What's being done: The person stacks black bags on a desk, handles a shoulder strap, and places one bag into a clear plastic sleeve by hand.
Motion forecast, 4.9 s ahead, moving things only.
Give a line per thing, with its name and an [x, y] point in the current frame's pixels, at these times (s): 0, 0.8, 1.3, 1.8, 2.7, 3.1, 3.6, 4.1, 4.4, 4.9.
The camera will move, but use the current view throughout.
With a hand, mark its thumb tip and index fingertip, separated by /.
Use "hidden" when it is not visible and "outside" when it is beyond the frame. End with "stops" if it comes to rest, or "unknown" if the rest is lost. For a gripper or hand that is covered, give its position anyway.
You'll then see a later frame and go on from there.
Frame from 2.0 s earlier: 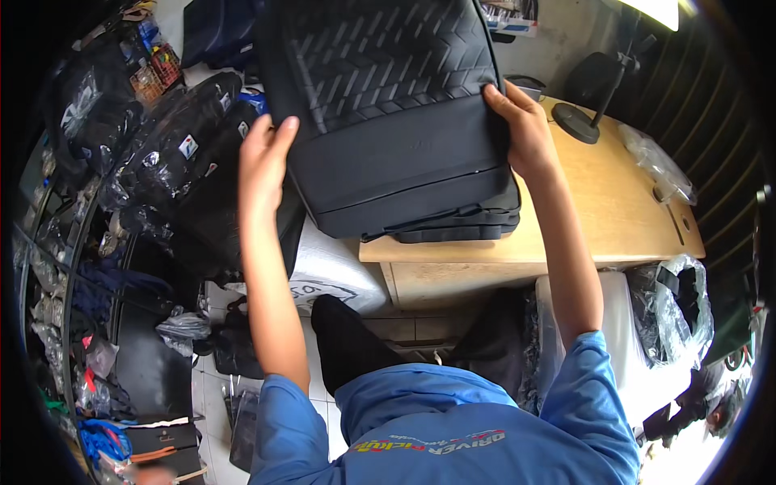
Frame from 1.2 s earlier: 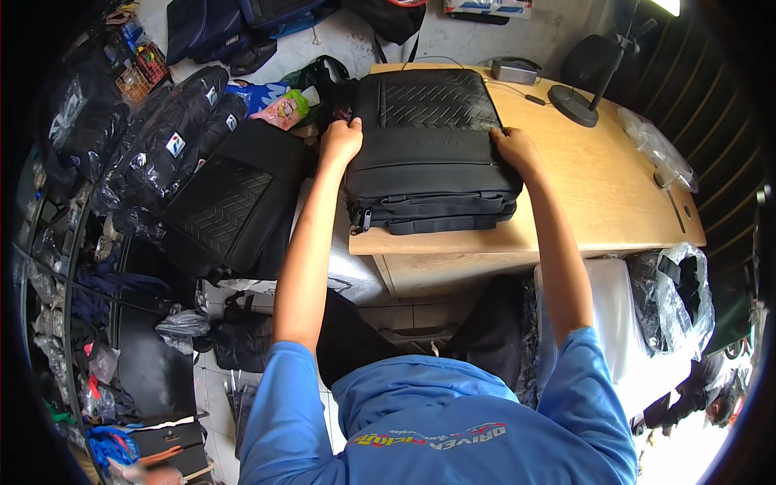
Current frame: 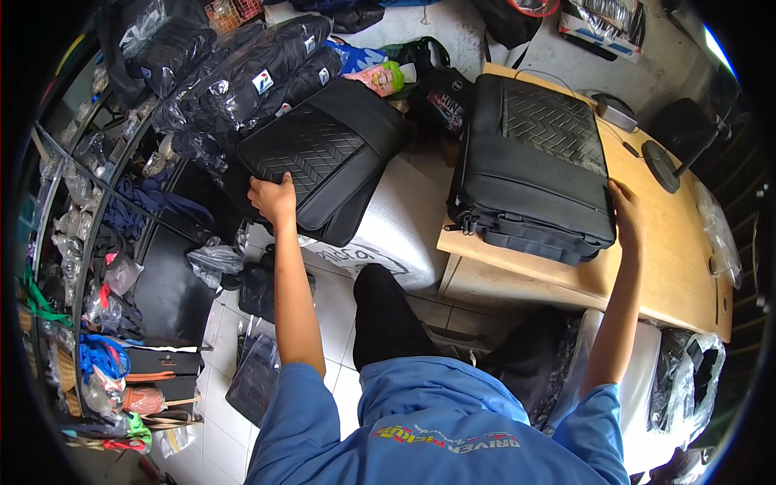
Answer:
black bag with chevron panel: [321, 152] [325, 143] [309, 29] [526, 29] [558, 148] [540, 144] [534, 150] stops
black bag with chevron panel: hidden hidden [327, 144] [327, 144] [327, 144] [327, 144] [316, 146] [318, 134] [306, 72] [421, 27]
left hand: [287, 171]/[252, 175] [281, 150]/[269, 142] [224, 11]/outside unknown
right hand: [611, 177]/[604, 176] [609, 181]/[599, 181] [595, 94]/[620, 68] [647, 8]/[638, 2] [602, 160]/[608, 151] [596, 160]/[603, 151] [611, 151]/[615, 144] [611, 152]/[613, 148] [586, 96]/[601, 68] [567, 21]/[553, 25]

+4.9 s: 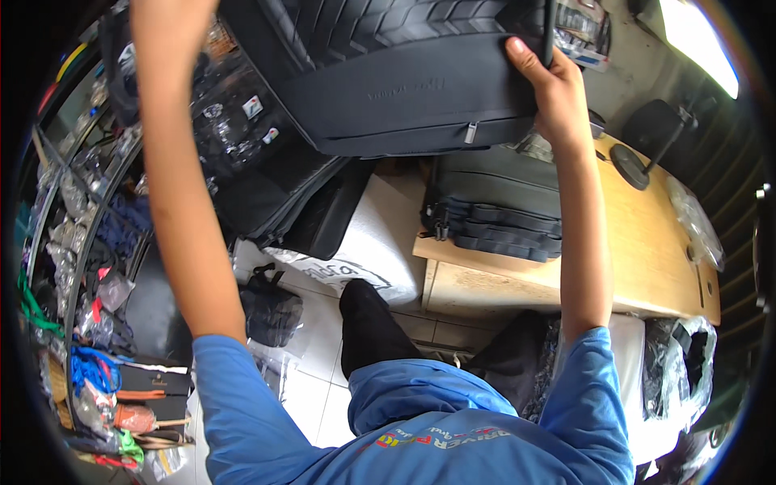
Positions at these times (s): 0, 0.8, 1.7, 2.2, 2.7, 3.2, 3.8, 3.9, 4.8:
black bag with chevron panel: [394, 61] [510, 148] [520, 149] [520, 149] [520, 149] [520, 149] hidden hidden hidden
black bag with chevron panel: [269, 188] [269, 188] [287, 177] [284, 176] [270, 155] [335, 70] [528, 98] [525, 114] [510, 140]
left hand: outside [457, 119]/[437, 123] [250, 202]/[237, 206] [245, 200]/[237, 205] [235, 153]/[221, 146] [327, 62]/[280, 40] [447, 84]/[453, 79] [457, 94]/[458, 92] [435, 116]/[431, 136]
right hand: [518, 43]/[509, 48] [568, 159]/[574, 162] [622, 222]/[613, 219] [618, 223]/[612, 218] [630, 200]/[626, 195] [441, 44]/[401, 58] [604, 110]/[593, 106] [586, 123]/[579, 123] [568, 150]/[574, 158]

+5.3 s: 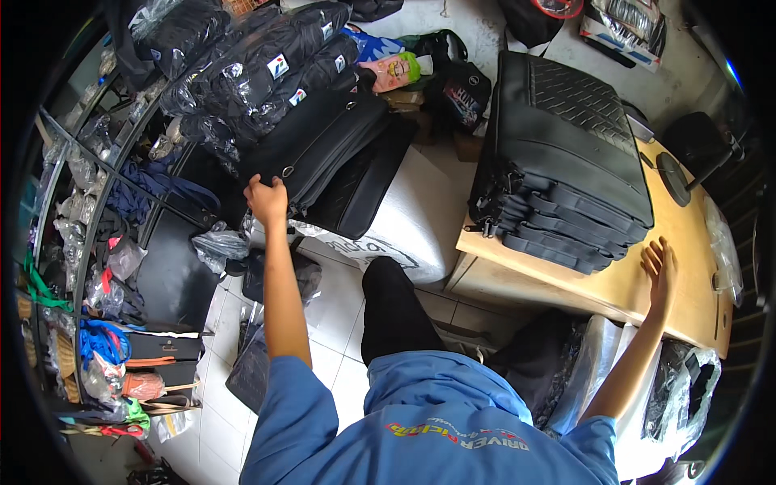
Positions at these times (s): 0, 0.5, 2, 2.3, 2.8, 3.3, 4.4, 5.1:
black bag with chevron panel: [315, 143] [319, 141] [620, 60] [617, 119] [583, 128] [579, 133] stops
black bag with chevron panel: hidden hidden [355, 155] [355, 155] [355, 155] [318, 144] [272, 88] [582, 36]
left hand: [285, 169]/[268, 166] [308, 188]/[291, 159] outside [532, 90]/[526, 107] [505, 105]/[487, 136] [311, 191]/[298, 174] [201, 129]/[194, 121] outside
right hand: [668, 239]/[659, 234] [663, 247]/[657, 240] [719, 102]/[695, 71] [666, 143]/[658, 140] [641, 154]/[648, 167] [667, 243]/[664, 239] [670, 250]/[670, 243] [701, 90]/[689, 70]

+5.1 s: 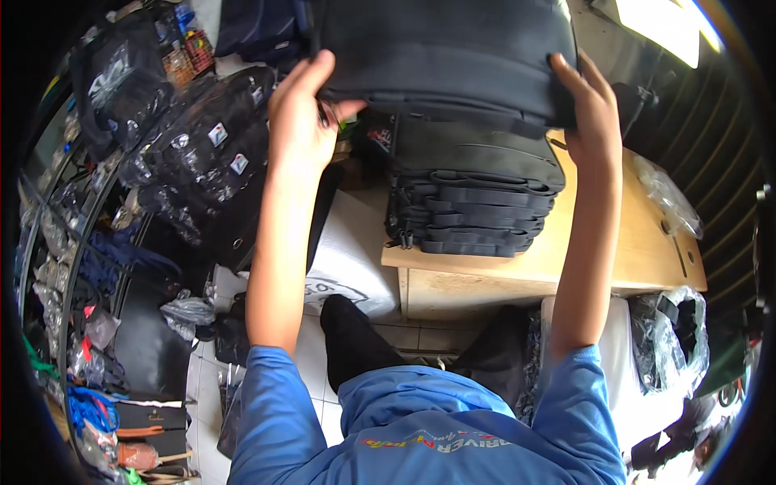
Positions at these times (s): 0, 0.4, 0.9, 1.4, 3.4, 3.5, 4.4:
black bag with chevron panel: [443, 55] [470, 120] [484, 123] [484, 123] hidden hidden hidden
black bag with chevron panel: [242, 224] [242, 224] [260, 206] [256, 207] [477, 113] stops
black bag with chevron panel: hidden hidden hidden hidden [263, 213] [263, 213] [254, 181]
left hand: [326, 54]/[340, 55] [395, 133]/[388, 161] [259, 250]/[246, 227] [246, 242]/[246, 226] [392, 112]/[387, 135] [381, 107]/[379, 128] [232, 213]/[225, 205]
right hand: [557, 52]/[550, 41] [538, 126]/[545, 144] [572, 118]/[582, 119] [568, 115]/[576, 110] [538, 114]/[543, 128] [548, 112]/[550, 126] [629, 189]/[627, 181]

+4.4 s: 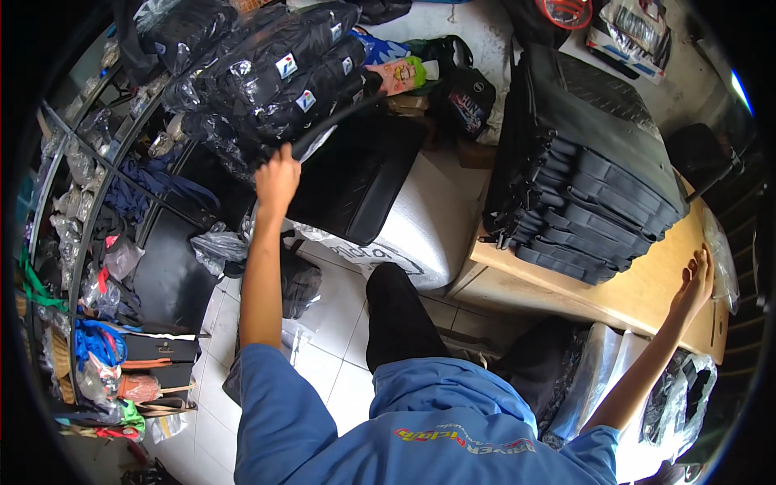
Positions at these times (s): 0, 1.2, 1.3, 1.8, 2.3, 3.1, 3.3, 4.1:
black bag with chevron panel: [325, 125] [698, 84] [694, 97] [625, 121] [616, 120] stops
black bag with chevron panel: [358, 176] [358, 176] [358, 176] [358, 176] [363, 176] [344, 166] [329, 123] [289, 216]
left hand: [292, 156]/[286, 146] outside outside [532, 81]/[512, 97] [308, 170]/[309, 160] [346, 198]/[342, 174] [271, 157]/[269, 137] [123, 270]/[107, 260]

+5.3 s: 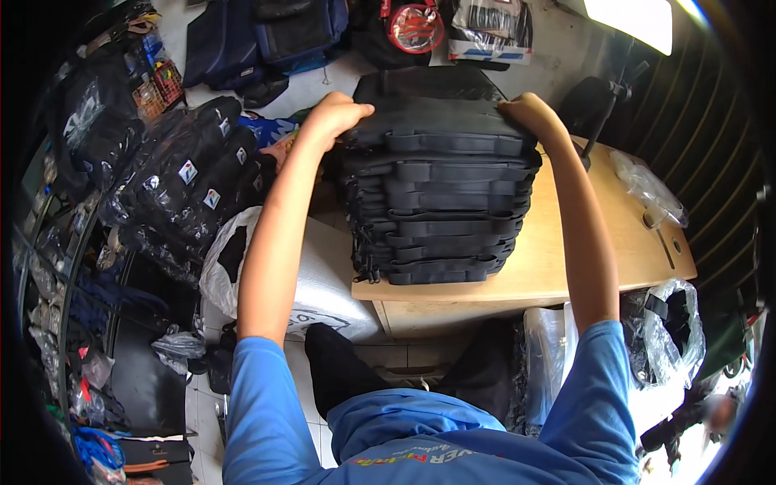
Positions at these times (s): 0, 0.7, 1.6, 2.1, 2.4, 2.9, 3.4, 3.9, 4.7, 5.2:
black bag with chevron panel: [434, 107] [450, 112] [641, 232] [564, 293] [549, 317] [589, 272] [650, 251] [614, 243] [595, 240] [591, 240]
left hand: [375, 102]/[361, 109] [369, 93]/[353, 78] [597, 208]/[592, 202] [571, 293]/[577, 274] [491, 321]/[484, 276] [495, 281]/[489, 246] [582, 333]/[579, 299] [609, 298]/[609, 304] [599, 294]/[601, 292] [596, 296]/[597, 307]
right hand: [498, 99]/[513, 110] [514, 93]/[517, 94] [607, 251]/[620, 241] [597, 271]/[613, 260] [636, 209]/[639, 198] [682, 165]/[675, 170] [636, 80]/[628, 89] [508, 170]/[507, 170] [579, 284]/[582, 258] [584, 287]/[591, 281]

